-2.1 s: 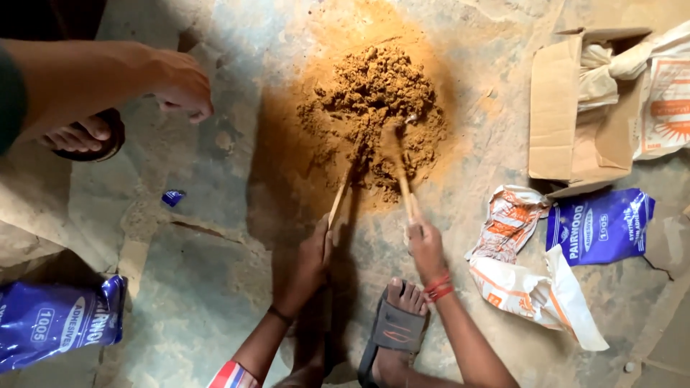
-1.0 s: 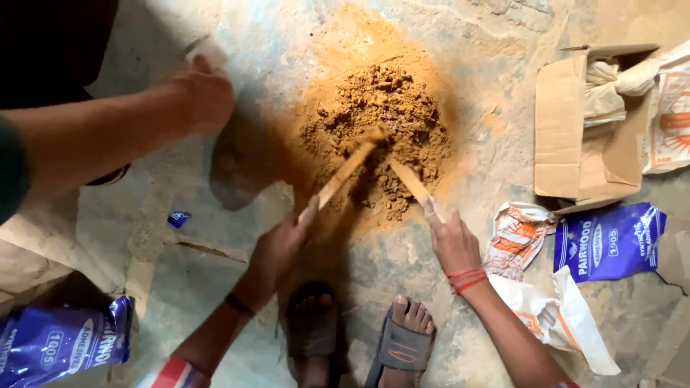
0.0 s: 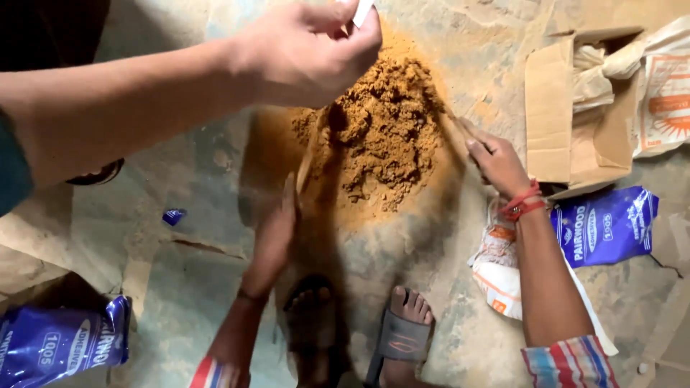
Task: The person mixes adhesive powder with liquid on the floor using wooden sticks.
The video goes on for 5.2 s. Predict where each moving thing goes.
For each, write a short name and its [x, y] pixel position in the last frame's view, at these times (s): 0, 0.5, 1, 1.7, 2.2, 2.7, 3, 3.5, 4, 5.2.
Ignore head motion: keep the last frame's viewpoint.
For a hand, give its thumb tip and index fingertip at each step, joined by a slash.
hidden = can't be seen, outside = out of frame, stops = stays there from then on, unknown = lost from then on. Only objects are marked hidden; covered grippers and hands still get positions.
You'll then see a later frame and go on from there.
flat wooden stick: [306, 164] [329, 172] [333, 196] [338, 198] [336, 149] [363, 187] [341, 193] [341, 194] [332, 192] [366, 186]
flat wooden stick: [457, 127] [413, 167] [401, 170] [379, 192] [427, 141] [411, 159] [395, 194] [386, 195] [403, 190] [423, 207]
left hand: [295, 212]/[288, 180] [308, 221]/[312, 191] [330, 241]/[323, 209] [340, 242]/[332, 212] [337, 189]/[326, 155] [343, 241]/[347, 207] [341, 243]/[334, 211] [340, 239]/[333, 209] [335, 239]/[326, 211] [334, 221]/[348, 204]
right hand: [466, 142]/[461, 123] [427, 200]/[427, 195] [415, 196]/[409, 204] [404, 229]/[398, 208] [442, 164]/[435, 147] [425, 194]/[418, 166] [415, 229]/[412, 219] [408, 228]/[400, 212] [424, 219]/[417, 211] [430, 194]/[416, 197]

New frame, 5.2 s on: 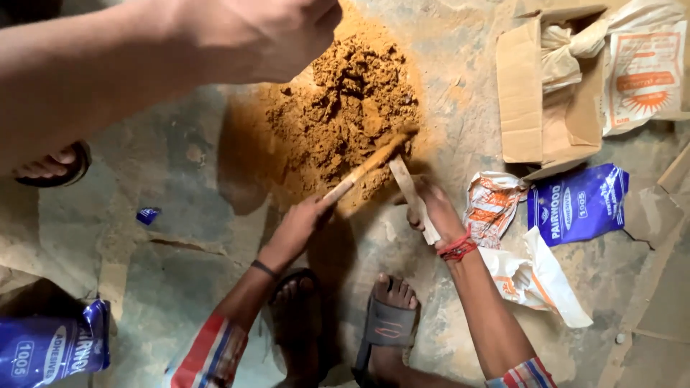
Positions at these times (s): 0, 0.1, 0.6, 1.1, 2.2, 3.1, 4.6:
flat wooden stick: [354, 178] [350, 169] [338, 154] [314, 187] [323, 175] [307, 198] [330, 192]
flat wooden stick: [412, 196] [408, 194] [419, 178] [387, 170] [387, 132] [379, 168] [384, 161]
pile of orange-brown powder mixture: [347, 112] [347, 114] [355, 114] [357, 112] [362, 116] [358, 112] [358, 111]
left hand: [324, 216]/[337, 198] [323, 204]/[334, 187] [324, 192]/[328, 165] [299, 208]/[311, 192] [324, 225]/[312, 193] [293, 222]/[310, 228] [319, 231]/[322, 211]
right hand: [418, 182]/[404, 186] [419, 185]/[405, 186] [440, 202]/[428, 190] [402, 191]/[398, 173] [419, 164]/[406, 153] [414, 211]/[405, 199] [426, 197]/[399, 176]

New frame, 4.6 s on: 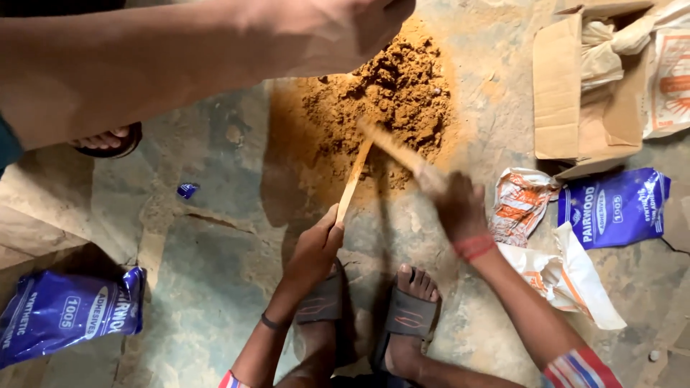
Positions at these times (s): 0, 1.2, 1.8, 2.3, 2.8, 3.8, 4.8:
flat wooden stick: [351, 185] [332, 186] [348, 189] [349, 189] [353, 184] [353, 166] [359, 23]
flat wooden stick: [405, 157] [458, 154] [395, 180] [391, 176] [405, 167] [402, 119] [426, 192]
pile of orange-brown powder mixture: [383, 106] [374, 115] [382, 107] [386, 105] [385, 108] [382, 97] [412, 117]
left hand: [340, 224]/[342, 205] [335, 227]/[325, 201] [347, 233]/[348, 211] [347, 229]/[349, 205] [346, 234]/[341, 203] [345, 232]/[335, 194] [379, 23]/[384, 21]
right hand: [446, 195]/[420, 172] [476, 183]/[472, 169] [412, 218]/[411, 213] [416, 213]/[410, 199] [416, 190]/[407, 186] [423, 150]/[414, 131] [445, 235]/[438, 215]

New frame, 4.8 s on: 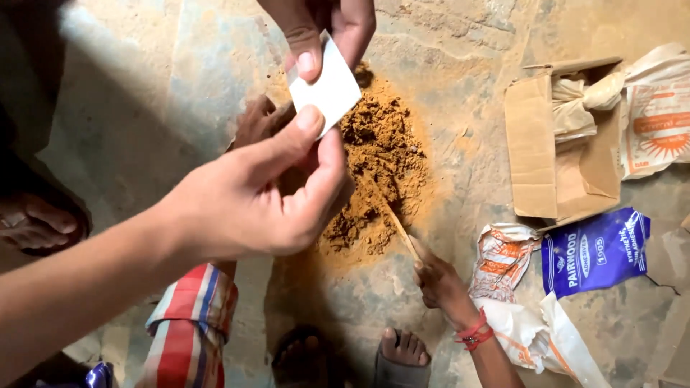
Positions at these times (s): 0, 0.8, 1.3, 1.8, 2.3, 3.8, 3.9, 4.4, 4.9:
flat wooden stick: [282, 112] [314, 176] [322, 193] [335, 181] [339, 211] [315, 217] [317, 209] [330, 212] [309, 190]
flat wooden stick: [399, 226] [417, 229] [378, 212] [387, 219] [371, 174] [404, 168] [398, 162] [380, 180] [402, 181]
pile of orange-brown powder mixture: [369, 167] [357, 173] [352, 150] [348, 152] [344, 151] [344, 161] [345, 158] [340, 155] [348, 154]
left hand: [304, 110]/[308, 109] [302, 73]/[308, 74] [304, 235]/[306, 208] [311, 223]/[321, 191] [331, 238]/[340, 215] [319, 242]/[323, 229] [314, 240]/[329, 230] [317, 242]/[338, 240] [310, 225]/[304, 213]
right hand: [419, 270]/[412, 248] [431, 235]/[417, 233] [388, 198]/[371, 202] [401, 221]/[389, 226] [402, 205]/[385, 197] [430, 195]/[418, 172] [427, 203]/[423, 188] [410, 216]/[404, 199] [415, 209]/[408, 213]

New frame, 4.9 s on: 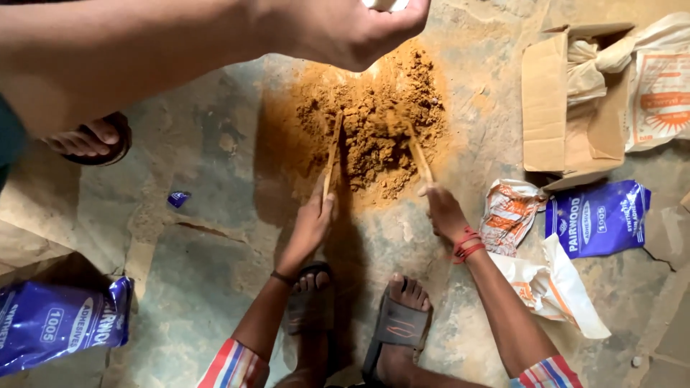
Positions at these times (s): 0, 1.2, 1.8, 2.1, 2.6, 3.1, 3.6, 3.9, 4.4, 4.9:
flat wooden stick: [331, 162] [349, 171] [330, 173] [334, 182] [327, 182] [310, 165] [318, 153] [327, 147] [344, 158] [372, 158]
flat wooden stick: [422, 164] [408, 139] [392, 133] [389, 178] [399, 187] [392, 169] [395, 135] [415, 162] [399, 167] [419, 175]
left hand: [329, 195]/[323, 185] [346, 210]/[335, 182] [334, 204]/[337, 186] [328, 208]/[336, 207] [326, 214]/[328, 206] [312, 199]/[308, 201] [320, 192]/[309, 173] [324, 186]/[315, 159] [338, 199]/[332, 171] [355, 215]/[352, 182]
right hand: [432, 193]/[423, 196] [420, 164]/[415, 157] [399, 150]/[398, 156] [406, 208]/[398, 189] [410, 218]/[410, 200] [400, 194]/[399, 201] [405, 154]/[398, 137] [421, 205]/[422, 182] [413, 203]/[410, 176] [426, 161]/[407, 155]

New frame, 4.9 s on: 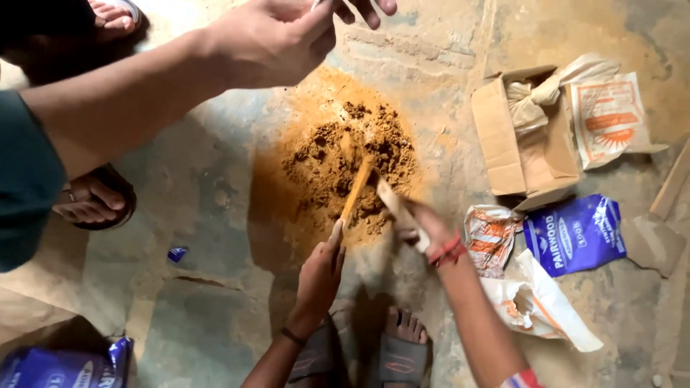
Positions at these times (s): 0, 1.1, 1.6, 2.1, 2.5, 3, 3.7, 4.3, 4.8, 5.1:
flat wooden stick: [351, 197] [343, 196] [332, 236] [339, 206] [342, 206] [286, 183] [336, 102] [316, 167] [325, 176] [339, 191]
flat wooden stick: [398, 209] [403, 207] [383, 221] [399, 181] [386, 220] [425, 141] [442, 166] [408, 184] [397, 191] [388, 203]
pile of orange-brown powder mixture: [351, 167] [347, 163] [354, 162] [355, 164] [355, 160] [355, 168] [366, 166] [360, 177] stops
left hand: [343, 249]/[337, 220] [332, 217]/[342, 205] [337, 225]/[347, 222] [334, 228]/[340, 240] [334, 229]/[341, 234] [331, 84]/[336, 66] outside [288, 196]/[299, 170] [311, 204]/[309, 205] [324, 235]/[329, 205]
right hand: [401, 195]/[384, 193] [421, 229]/[410, 225] [400, 248]/[399, 224] [423, 203]/[419, 194] [404, 240]/[396, 221] [439, 172]/[442, 163] [456, 198]/[458, 189] [425, 214]/[419, 196] [405, 217]/[405, 211] [394, 231]/[391, 207]

